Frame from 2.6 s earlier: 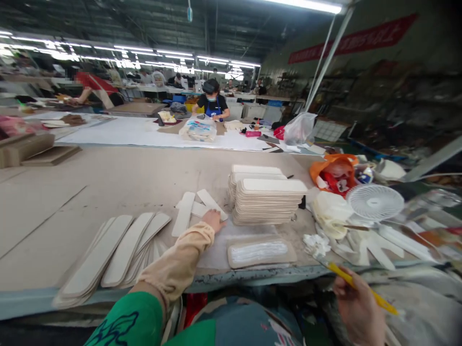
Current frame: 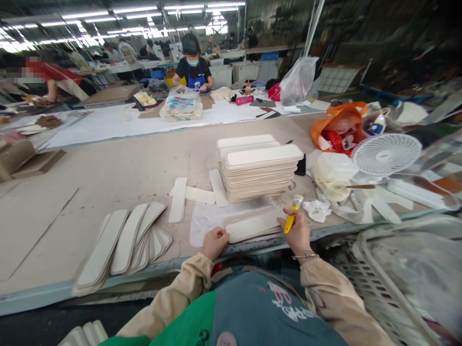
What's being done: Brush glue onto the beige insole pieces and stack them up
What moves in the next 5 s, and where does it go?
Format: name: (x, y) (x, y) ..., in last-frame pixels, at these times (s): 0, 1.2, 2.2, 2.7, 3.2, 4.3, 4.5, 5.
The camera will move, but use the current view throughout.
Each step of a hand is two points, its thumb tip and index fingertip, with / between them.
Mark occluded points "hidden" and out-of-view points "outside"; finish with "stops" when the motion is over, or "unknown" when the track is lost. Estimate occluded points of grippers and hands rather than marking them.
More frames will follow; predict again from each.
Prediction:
yellow-handled glue brush: (292, 217) (296, 216) (342, 215) (361, 209) (369, 208) (376, 194) (371, 187) (333, 137)
beige insole piece: (254, 228) (253, 225) (278, 228) (292, 237) (299, 230) (289, 227) (286, 224) (266, 158)
white rounded insole strip: (254, 226) (255, 224) (284, 229) (298, 239) (304, 231) (292, 227) (288, 224) (267, 156)
left hand: (227, 235)/(226, 239) (230, 233)/(226, 227) (279, 223)/(270, 227) (287, 251)/(285, 245) (284, 262)/(282, 248) (272, 257)/(273, 247) (269, 253)/(272, 244) (238, 163)/(237, 162)
right hand: (280, 218)/(288, 213) (285, 219)/(293, 212) (317, 212)/(336, 210) (332, 206)/(353, 206) (343, 202)/(364, 202) (344, 188)/(365, 186) (341, 182)/(361, 180) (313, 138)/(327, 136)

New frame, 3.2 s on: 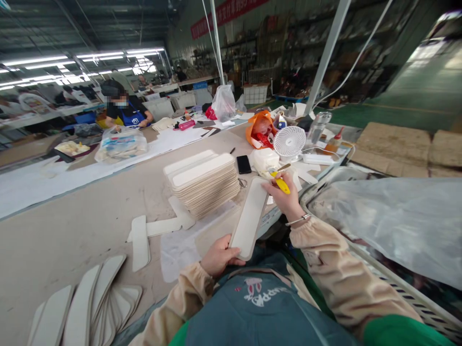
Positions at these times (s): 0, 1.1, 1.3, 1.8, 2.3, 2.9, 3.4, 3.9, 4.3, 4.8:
yellow-handled glue brush: (279, 183) (272, 173) (267, 169) (240, 143) (239, 151) (241, 223) (221, 230) (257, 206) (235, 225) (238, 226)
beige insole piece: (250, 218) (236, 220) (232, 218) (201, 172) stops
white rounded insole strip: (250, 217) (236, 219) (232, 217) (201, 171) stops
left hand: (244, 251)/(244, 240) (230, 251)/(233, 243) (225, 248)/(230, 240) (176, 185)/(178, 184) (169, 179)/(167, 175) (214, 253)/(202, 235) stops
right hand: (264, 185)/(277, 179) (254, 176)/(267, 169) (250, 172)/(263, 166) (228, 147)/(238, 143) (230, 153)/(236, 149) (234, 222)/(232, 225) (215, 228)/(216, 234) (250, 205)/(250, 209) (229, 222)/(229, 228) (232, 225)/(233, 230)

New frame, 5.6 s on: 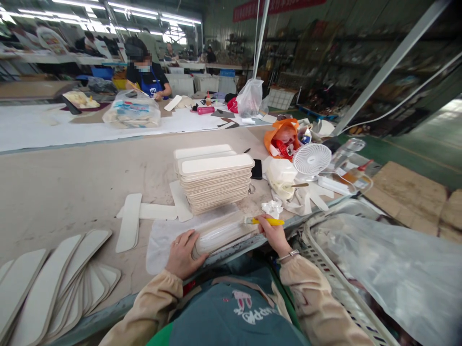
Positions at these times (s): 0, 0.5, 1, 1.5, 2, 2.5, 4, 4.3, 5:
yellow-handled glue brush: (266, 221) (284, 224) (296, 238) (292, 240) (274, 238) (265, 235) (256, 216) (260, 217) (281, 197)
beige insole piece: (224, 232) (224, 232) (224, 232) (224, 232) (224, 232) (224, 232) (221, 235) (219, 235) (235, 238)
white rounded insole strip: (180, 200) (180, 200) (175, 201) (178, 199) (191, 255) (223, 253) (220, 234) (220, 234) (241, 239)
left hand: (204, 253)/(199, 235) (203, 260)/(195, 238) (187, 222)/(186, 221) (182, 218)/(184, 220) (154, 272)/(156, 267) (192, 263)/(190, 267) (193, 250)/(192, 239) (194, 249)/(191, 246) (224, 257)/(221, 253)
right hand: (258, 217)/(256, 221) (275, 217)/(273, 221) (285, 228)/(282, 230) (284, 232)/(280, 232) (268, 236)/(268, 229) (252, 236)/(262, 230) (246, 221)/(252, 213) (246, 221)/(257, 214) (266, 202)/(279, 195)

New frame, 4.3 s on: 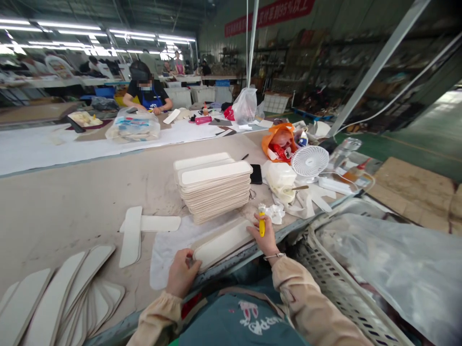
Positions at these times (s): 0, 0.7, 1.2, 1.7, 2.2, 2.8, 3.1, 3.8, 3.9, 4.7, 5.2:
yellow-handled glue brush: (262, 223) (280, 203) (286, 203) (293, 201) (290, 200) (285, 198) (285, 196) (261, 149) (257, 149) (267, 148) (259, 149)
beige insole piece: (222, 244) (238, 247) (238, 244) (246, 237) (245, 238) (240, 242) (240, 240) (214, 169) (213, 167) (213, 160) (209, 162)
white rounded insole strip: (222, 243) (239, 246) (239, 244) (246, 237) (245, 238) (241, 242) (240, 240) (214, 168) (213, 166) (213, 159) (209, 161)
left hand: (198, 260)/(195, 257) (227, 267)/(225, 263) (229, 267)/(223, 255) (218, 265)/(227, 253) (227, 270)/(226, 254) (225, 267)/(226, 258) (224, 264)/(225, 256) (186, 175)/(182, 180) (186, 170)/(179, 175) (168, 159)/(165, 172) (170, 161)/(165, 174)
right hand: (249, 228)/(259, 220) (266, 209)/(279, 201) (270, 206)/(284, 200) (274, 204)/(289, 196) (272, 202)/(286, 195) (270, 200)/(283, 193) (270, 199)/(282, 193) (248, 152)/(258, 147) (245, 152)/(255, 148) (252, 151)/(264, 147) (245, 153)/(257, 149)

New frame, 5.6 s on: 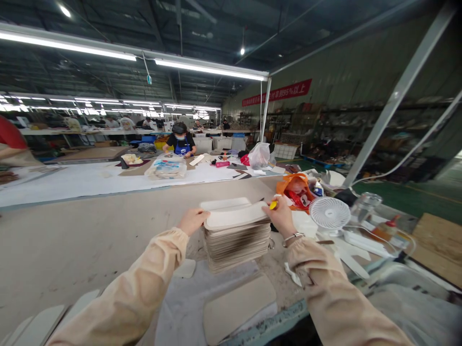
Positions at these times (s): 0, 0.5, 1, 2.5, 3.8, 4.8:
yellow-handled glue brush: (274, 205) (306, 251) (246, 304) (246, 337) (236, 307) (273, 309)
left hand: (210, 213)/(204, 222) (206, 282)/(203, 269) (219, 340)/(213, 299) (221, 340)/(216, 298) (221, 343)/(215, 298) (220, 341)/(216, 302)
right hand: (264, 208)/(271, 202) (294, 246)/(296, 243) (241, 298)/(239, 305) (241, 332)/(239, 334) (234, 301)/(232, 308) (270, 306)/(267, 306)

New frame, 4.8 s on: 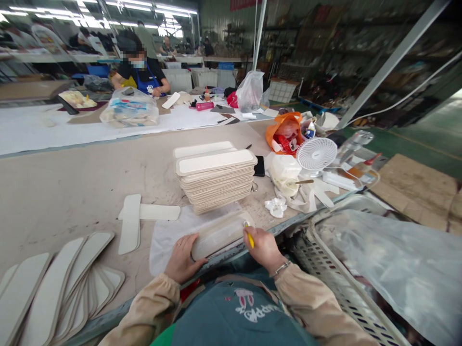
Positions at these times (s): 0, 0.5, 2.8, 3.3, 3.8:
yellow-handled glue brush: (249, 235) (257, 230) hidden hidden (290, 248)
left hand: (205, 259)/(200, 235) (206, 258)/(200, 236) (161, 237)/(154, 225) (142, 237)/(137, 233) (136, 234)/(130, 237)

